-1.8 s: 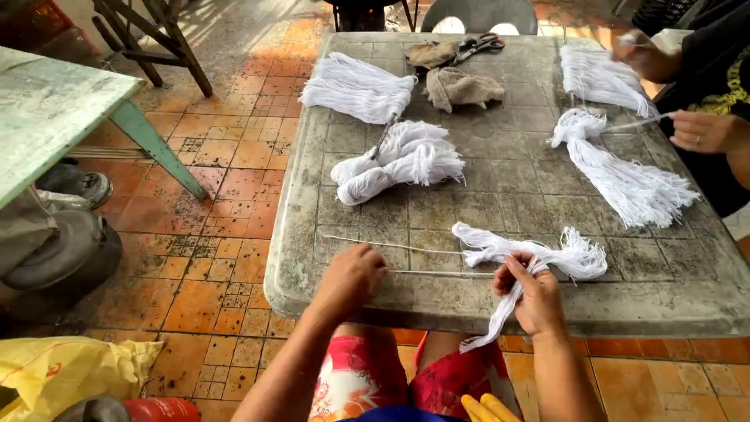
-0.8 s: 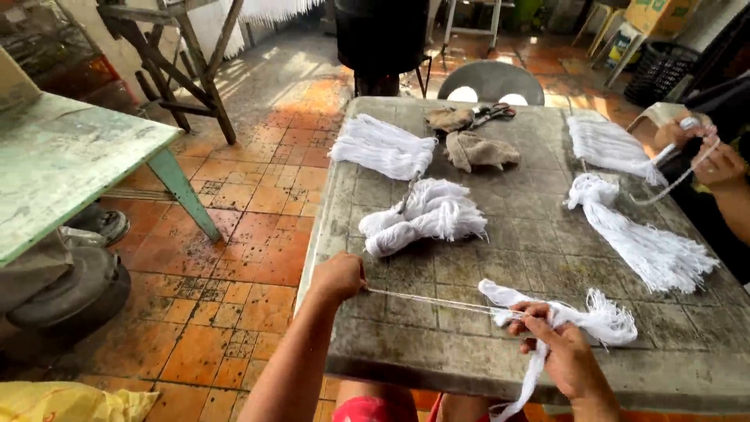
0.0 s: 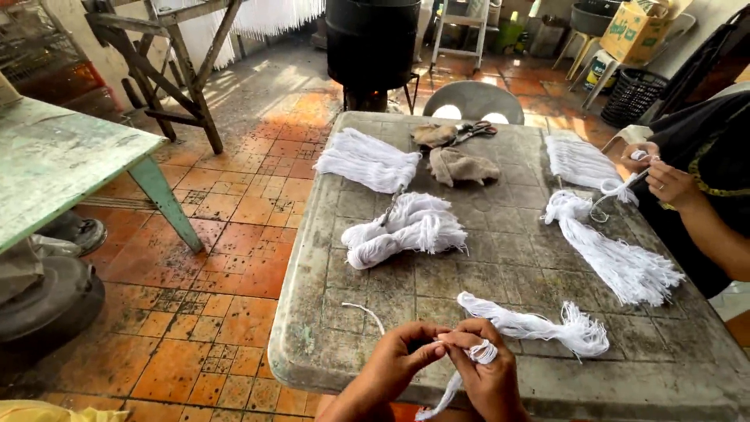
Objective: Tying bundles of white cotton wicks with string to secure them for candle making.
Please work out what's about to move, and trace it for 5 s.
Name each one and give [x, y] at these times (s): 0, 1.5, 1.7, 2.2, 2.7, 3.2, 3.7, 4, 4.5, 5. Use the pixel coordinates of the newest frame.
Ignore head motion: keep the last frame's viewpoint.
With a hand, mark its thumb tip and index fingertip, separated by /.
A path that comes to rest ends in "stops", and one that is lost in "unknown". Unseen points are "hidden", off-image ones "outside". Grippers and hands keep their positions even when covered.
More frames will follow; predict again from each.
small bunch of looped white wicks: [466, 367] [479, 363] [480, 358] [531, 374] [578, 344] [571, 360] [570, 369] [570, 371] [514, 357] [505, 357]
thin loose hank of white wicks: [537, 327] [537, 327] [537, 327] [537, 327] [537, 327] [560, 326] [543, 324] stops
single white cotton string: [377, 321] [453, 330] [454, 334] [508, 347] hidden hidden hidden hidden hidden hidden
single white cotton string: hidden hidden hidden hidden hidden hidden [441, 285] [324, 290] [407, 301] [435, 278]
single white cotton string: hidden hidden hidden hidden hidden hidden hidden hidden [386, 303] [439, 298]
left hand: [447, 348]/[452, 337] [448, 336]/[445, 338] [453, 336]/[449, 339] [475, 356]/[469, 356] [467, 315]/[468, 313] [506, 320]/[505, 318] [415, 270]/[419, 273] [225, 238]/[230, 241] [427, 254]/[424, 258] [434, 268]/[434, 270]
right hand: [447, 344]/[442, 339] [460, 334]/[459, 337] [491, 332]/[483, 336] [563, 333]/[557, 312] [534, 331]/[559, 281] [516, 334]/[537, 288] [514, 328]/[506, 310] [523, 327]/[517, 304] [447, 317]/[445, 309] [441, 316]/[443, 311]

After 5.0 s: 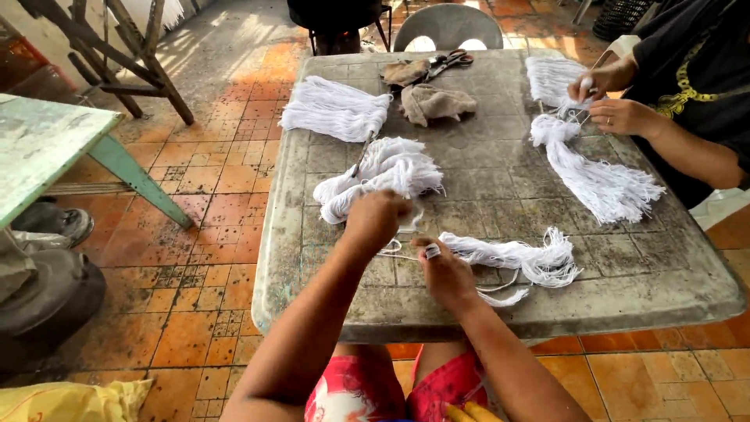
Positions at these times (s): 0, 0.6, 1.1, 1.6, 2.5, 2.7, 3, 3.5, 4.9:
small bunch of looped white wicks: [483, 293] [489, 292] [474, 295] [444, 272] [454, 299] [452, 298] [450, 297] [451, 304] [436, 318]
thin loose hank of white wicks: [513, 256] [512, 257] [489, 266] stops
single white cotton string: hidden [397, 211] [385, 226] [375, 240] [390, 276] [394, 276] [388, 274] [397, 275] [352, 286]
left hand: [403, 215]/[404, 217] [350, 189]/[358, 201] [249, 194]/[269, 196] [361, 243]/[365, 244] [334, 278]/[333, 277] [340, 278]/[334, 278] [328, 261]/[324, 263] [338, 265]/[324, 253] [434, 325]/[438, 326]
right hand: [417, 262]/[420, 257] [443, 247]/[455, 222] [413, 255]/[409, 255] [404, 240]/[400, 225] [469, 264]/[465, 269] [468, 265]/[465, 270] [457, 273]/[456, 276] [482, 274]/[466, 275] [426, 305]/[409, 306]

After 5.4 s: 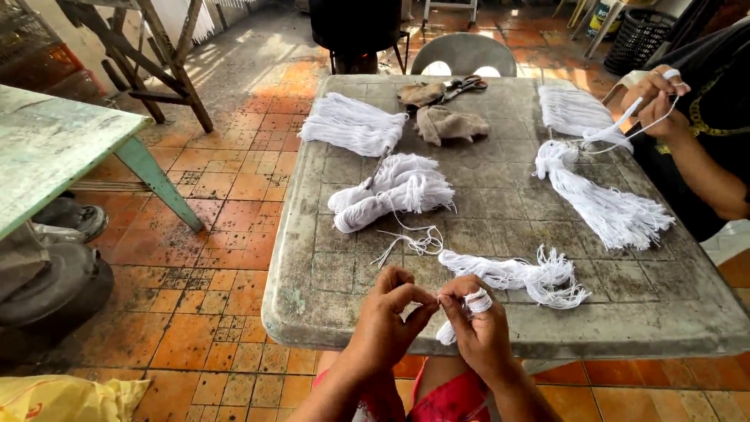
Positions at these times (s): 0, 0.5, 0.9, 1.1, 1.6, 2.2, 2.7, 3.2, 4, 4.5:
small bunch of looped white wicks: [462, 316] [461, 318] [446, 335] [529, 317] [469, 261] [516, 257] [523, 258] [494, 328] [496, 333] [490, 333]
single white cotton string: [431, 302] [445, 299] [429, 299] [480, 298] hidden hidden hidden hidden hidden hidden
single white cotton string: [410, 243] [410, 243] [410, 243] [410, 243] [425, 238] [473, 217] [448, 248] [424, 280] [422, 292] [411, 291]
left hand: [435, 307]/[433, 304] [434, 300]/[429, 300] [441, 310]/[437, 311] [422, 300]/[419, 301] [416, 233]/[415, 230] [427, 241]/[429, 248] [430, 239]/[428, 212] [372, 280]/[369, 291] [408, 315]/[398, 312] [346, 279]/[342, 284]
right hand: [444, 297]/[441, 297] [464, 296]/[453, 304] [412, 378]/[418, 373] [589, 288]/[579, 267] [455, 243]/[452, 237] [539, 187]/[546, 202] [499, 265]/[496, 273] [490, 284]/[487, 292] [497, 286]/[496, 287] [479, 297]/[478, 300]

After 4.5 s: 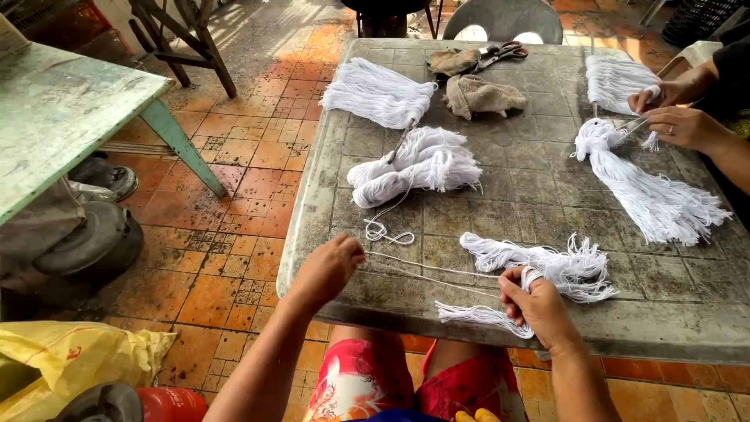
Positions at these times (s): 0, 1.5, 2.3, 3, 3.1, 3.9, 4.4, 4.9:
small bunch of looped white wicks: [511, 321] [485, 318] [475, 316] [468, 318] [449, 329] [491, 312] [461, 312] [443, 311]
single white cotton string: [431, 273] [384, 275] [456, 293] [443, 291] [433, 297] hidden hidden hidden
single white cotton string: [384, 232] [384, 232] [384, 232] [384, 232] [384, 232] [420, 236] [415, 273] [416, 276]
left hand: [364, 255]/[360, 260] [452, 306]/[447, 304] [451, 296]/[445, 293] [449, 293]/[446, 294] [451, 298]/[449, 301] [427, 257]/[425, 256] [412, 239]/[408, 250] [423, 248]/[418, 259]
right hand: [501, 283]/[500, 286] [463, 307]/[460, 304] [462, 287]/[460, 290] [463, 316]/[461, 333] [418, 359]/[427, 345] [463, 292]/[459, 268] [443, 271]/[437, 270] [423, 277]/[418, 272]

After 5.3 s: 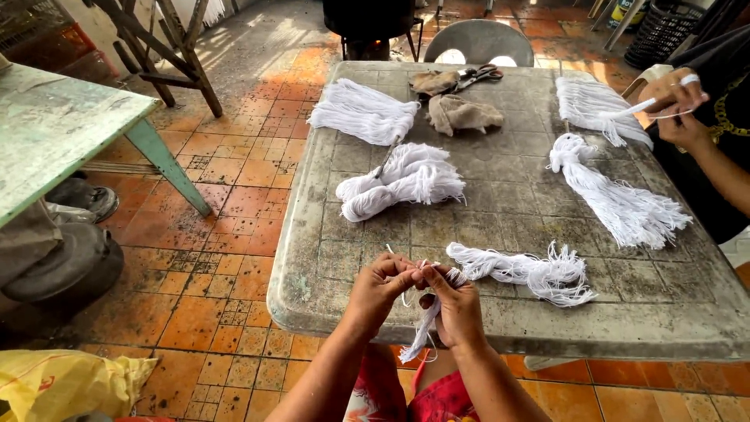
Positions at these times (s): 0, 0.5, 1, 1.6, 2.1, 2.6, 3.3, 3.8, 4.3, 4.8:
small bunch of looped white wicks: [429, 314] [460, 315] [472, 323] [487, 333] [500, 336] [499, 338] [489, 324] [499, 319] [454, 335] [439, 356]
single white cotton string: [410, 275] [420, 263] [480, 284] [572, 316] [408, 289] [410, 295] [390, 292] [406, 276] [353, 299] [367, 302]
single white cotton string: hidden [397, 268] [172, 207] [429, 234] stops
left hand: [419, 272]/[418, 277] [364, 245]/[370, 248] [259, 186]/[263, 183] [478, 265]/[496, 243] [349, 273]/[344, 283] [352, 280]/[344, 279] [322, 283]/[318, 285] [315, 276]/[315, 269] [438, 315]/[440, 294] [443, 322]/[445, 321]
right hand: [428, 272]/[423, 270] [476, 268]/[467, 265] unknown

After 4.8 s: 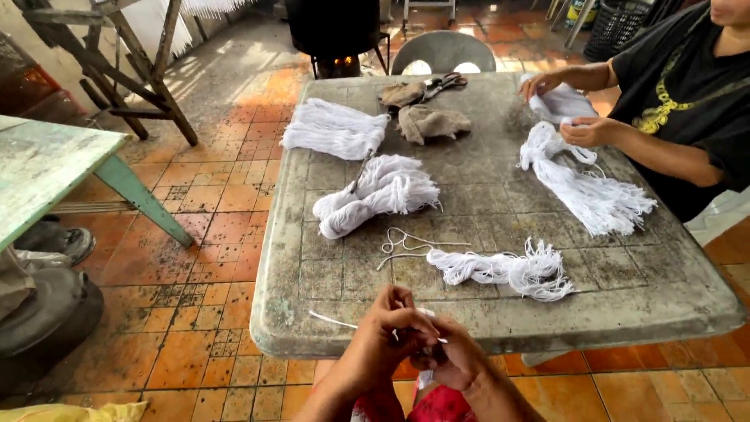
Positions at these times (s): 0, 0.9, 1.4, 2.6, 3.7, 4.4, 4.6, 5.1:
small bunch of looped white wicks: [427, 369] [450, 326] [466, 339] [464, 323] [457, 326] [483, 329] [480, 313] [442, 344]
single white cotton string: [346, 324] [427, 305] [458, 313] hidden hidden hidden hidden hidden
single white cotton string: [407, 241] [407, 241] [407, 241] [416, 288] [378, 284] [384, 272] [395, 314] [339, 309]
left hand: [426, 334]/[427, 333] [416, 311]/[411, 313] [426, 308]/[422, 310] [377, 283]/[373, 296] [313, 272]/[312, 274] [312, 266]/[308, 267] [343, 284]/[352, 282] [422, 309]/[421, 307]
right hand: [421, 319]/[419, 326] [433, 304]/[428, 309] [477, 341]/[477, 336] [454, 275]/[451, 282] [446, 306]/[444, 302] [476, 284]/[478, 276] [441, 302]/[446, 292] [430, 310]/[440, 290]

